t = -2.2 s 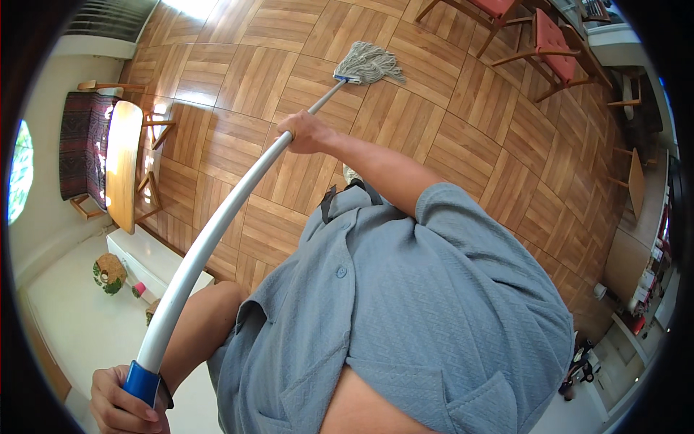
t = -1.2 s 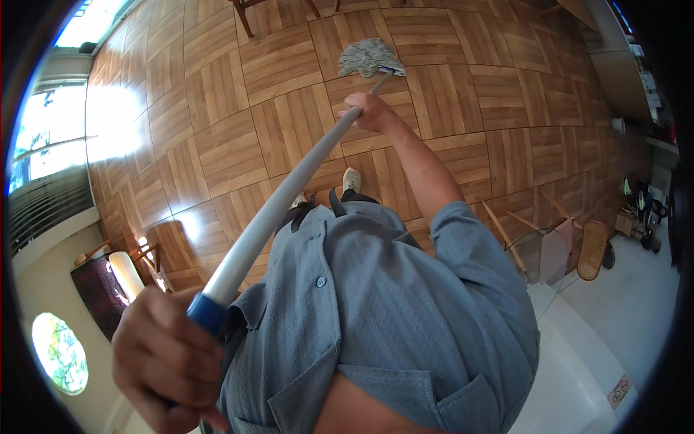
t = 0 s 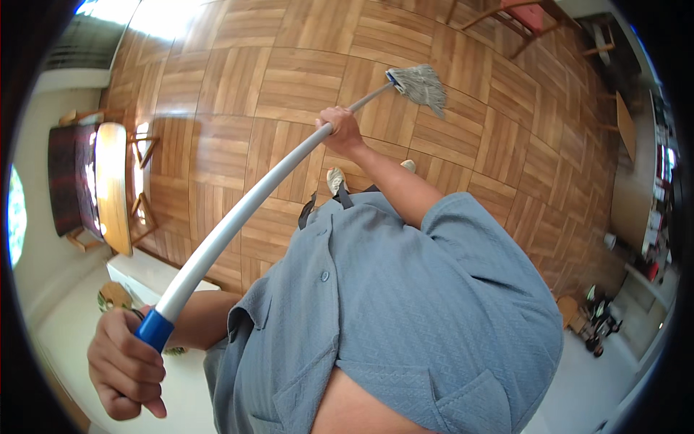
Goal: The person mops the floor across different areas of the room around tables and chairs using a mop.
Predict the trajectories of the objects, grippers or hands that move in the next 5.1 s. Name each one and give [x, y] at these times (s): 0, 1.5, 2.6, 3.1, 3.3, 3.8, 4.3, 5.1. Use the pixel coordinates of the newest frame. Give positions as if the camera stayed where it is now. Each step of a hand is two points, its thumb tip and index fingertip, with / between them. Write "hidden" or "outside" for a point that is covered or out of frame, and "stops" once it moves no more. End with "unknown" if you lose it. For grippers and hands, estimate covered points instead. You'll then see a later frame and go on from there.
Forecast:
string mop with silver handle and blue grip: [312, 141] [515, 213] [447, 224] [267, 276] [250, 295] [320, 299] [454, 272] [503, 269]
left hand: [178, 420]/[141, 393] [504, 432]/[492, 425] outside/[332, 417] outside outside outside outside [475, 381]/[475, 372]
right hand: [319, 120]/[329, 124] [460, 172]/[467, 174] [428, 165]/[434, 175] [274, 216]/[284, 216] [258, 240]/[264, 237] [300, 243]/[302, 241] [407, 214]/[411, 212] [487, 222]/[490, 231]

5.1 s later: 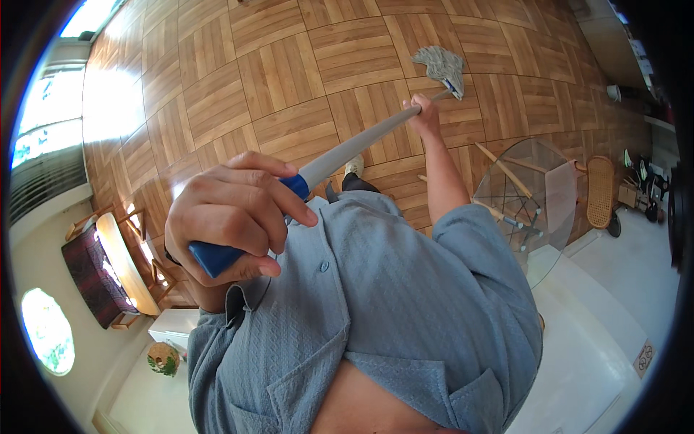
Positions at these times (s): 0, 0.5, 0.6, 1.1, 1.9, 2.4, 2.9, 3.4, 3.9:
string mop with silver handle and blue grip: [397, 119] [239, 187] [211, 212] [175, 294] [242, 196] [419, 86] [447, 36] [407, 19] [295, 71]
left hand: [285, 286]/[256, 259] [159, 389]/[143, 372] [159, 407]/[146, 391] outside unknown
right hand: [404, 101]/[417, 108] [282, 141]/[293, 143] [252, 165]/[262, 165] [205, 263]/[207, 258] [256, 176]/[261, 175] [385, 90]/[386, 89] [419, 55]/[424, 53] [393, 38]/[400, 39] [317, 82]/[321, 87]

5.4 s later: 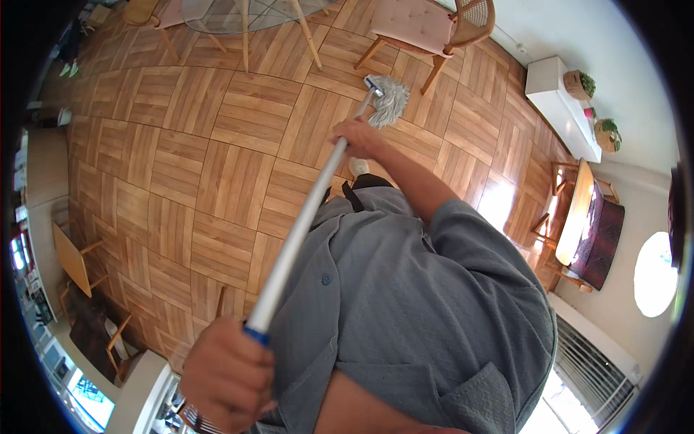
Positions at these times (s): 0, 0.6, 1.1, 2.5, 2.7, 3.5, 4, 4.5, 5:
string mop with silver handle and blue grip: [335, 158] [376, 105] [291, 268] [378, 132] [340, 191] [346, 196] [376, 141] [299, 248] [278, 287]
left hand: [282, 398]/[255, 400] [366, 246]/[347, 251] outside [383, 223]/[373, 219] [299, 337]/[295, 327] [328, 361]/[316, 352] [367, 217]/[361, 216] outside outside
right hand: [340, 145]/[334, 142] [374, 100]/[381, 99] [303, 229]/[309, 223] [375, 150]/[377, 129] [354, 167]/[350, 146] [350, 160]/[357, 142] [372, 162]/[372, 137] [315, 205]/[313, 190] [296, 242]/[293, 235]

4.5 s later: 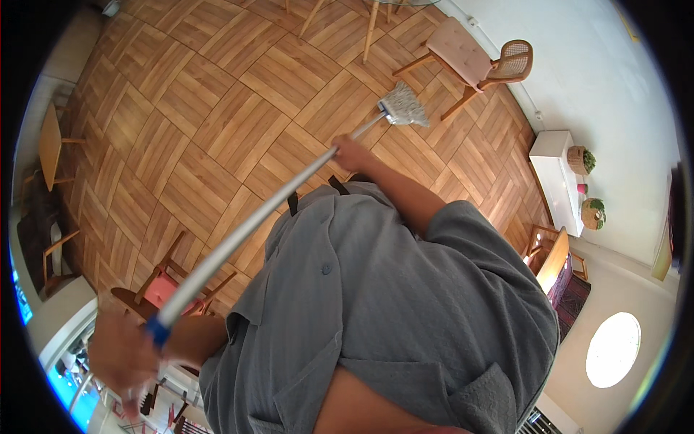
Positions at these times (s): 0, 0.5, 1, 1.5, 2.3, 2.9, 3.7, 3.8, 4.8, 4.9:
string mop with silver handle and blue grip: [324, 158] [283, 192] [356, 75] [388, 15] outside outside outside outside outside [286, 5]
left hand: [145, 412]/[146, 379] outside [253, 373]/[180, 320] unknown
right hand: [328, 159]/[331, 146] [295, 187]/[295, 179] [338, 100]/[341, 97] [362, 52]/[365, 55] [312, 44]/[312, 46] [335, 38]/[334, 39] [329, 29]/[330, 31] [338, 33]/[339, 35] [309, 40]/[311, 45] [297, 48]/[299, 52]

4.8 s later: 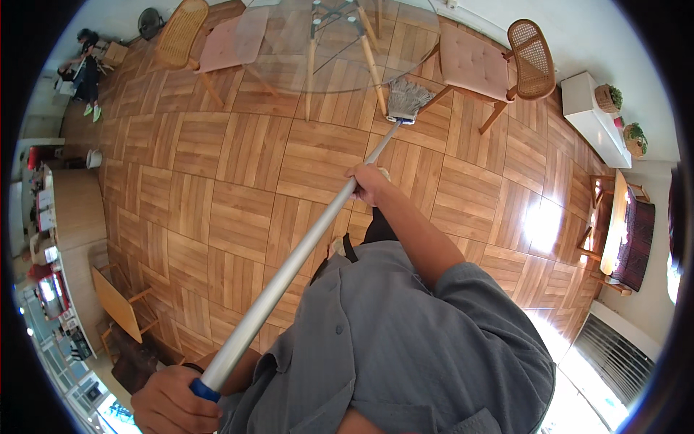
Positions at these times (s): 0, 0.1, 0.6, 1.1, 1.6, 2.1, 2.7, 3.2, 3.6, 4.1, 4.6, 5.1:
string mop with silver handle and blue grip: [345, 194] [334, 223] [279, 307] [261, 308] [267, 331] [277, 333] [300, 271] [337, 154] [322, 164] [278, 265] [287, 209] [307, 164]
left hand: outside outside outside outside outside outside outside [345, 301]/[341, 293] [309, 266]/[314, 269] [248, 397]/[244, 389] [227, 343]/[225, 322] [244, 298]/[243, 276]
right hand: [345, 170]/[349, 173] [339, 188]/[343, 189] [290, 245]/[293, 246] [276, 225]/[280, 224] [280, 249]/[285, 249] [287, 259]/[292, 260] [311, 214]/[315, 215] [336, 153]/[340, 158] [320, 168]/[323, 178] [272, 276]/[277, 281] [289, 218]/[294, 219] [319, 179]/[319, 183]

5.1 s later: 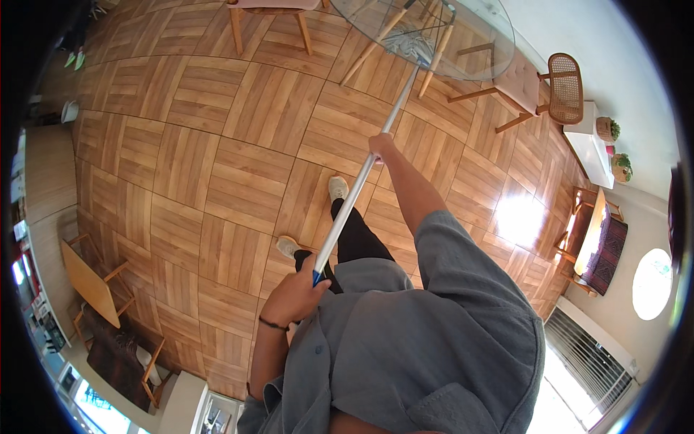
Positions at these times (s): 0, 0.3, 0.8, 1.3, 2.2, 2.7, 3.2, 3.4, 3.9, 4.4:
string mop with silver handle and blue grip: [384, 133] [309, 198] [239, 296] [236, 218] [252, 130] [200, 190] [247, 118] [289, 95] [317, 121] [325, 84]
left hand: [323, 284]/[315, 256] [253, 364]/[243, 345] outside/[218, 433] [205, 383]/[196, 358] [171, 255]/[177, 228] [139, 308]/[146, 288] [186, 211]/[193, 209] [223, 188]/[223, 164] [205, 136]/[203, 128] [173, 123]/[178, 118]
right hand: [368, 149]/[368, 153] [306, 214]/[309, 215] [231, 309]/[237, 314] [236, 217]/[241, 224] [259, 132]/[261, 137] [202, 188]/[205, 193] [214, 152]/[221, 160] [260, 130]/[268, 137] [270, 194]/[263, 210] [275, 158]/[277, 169]

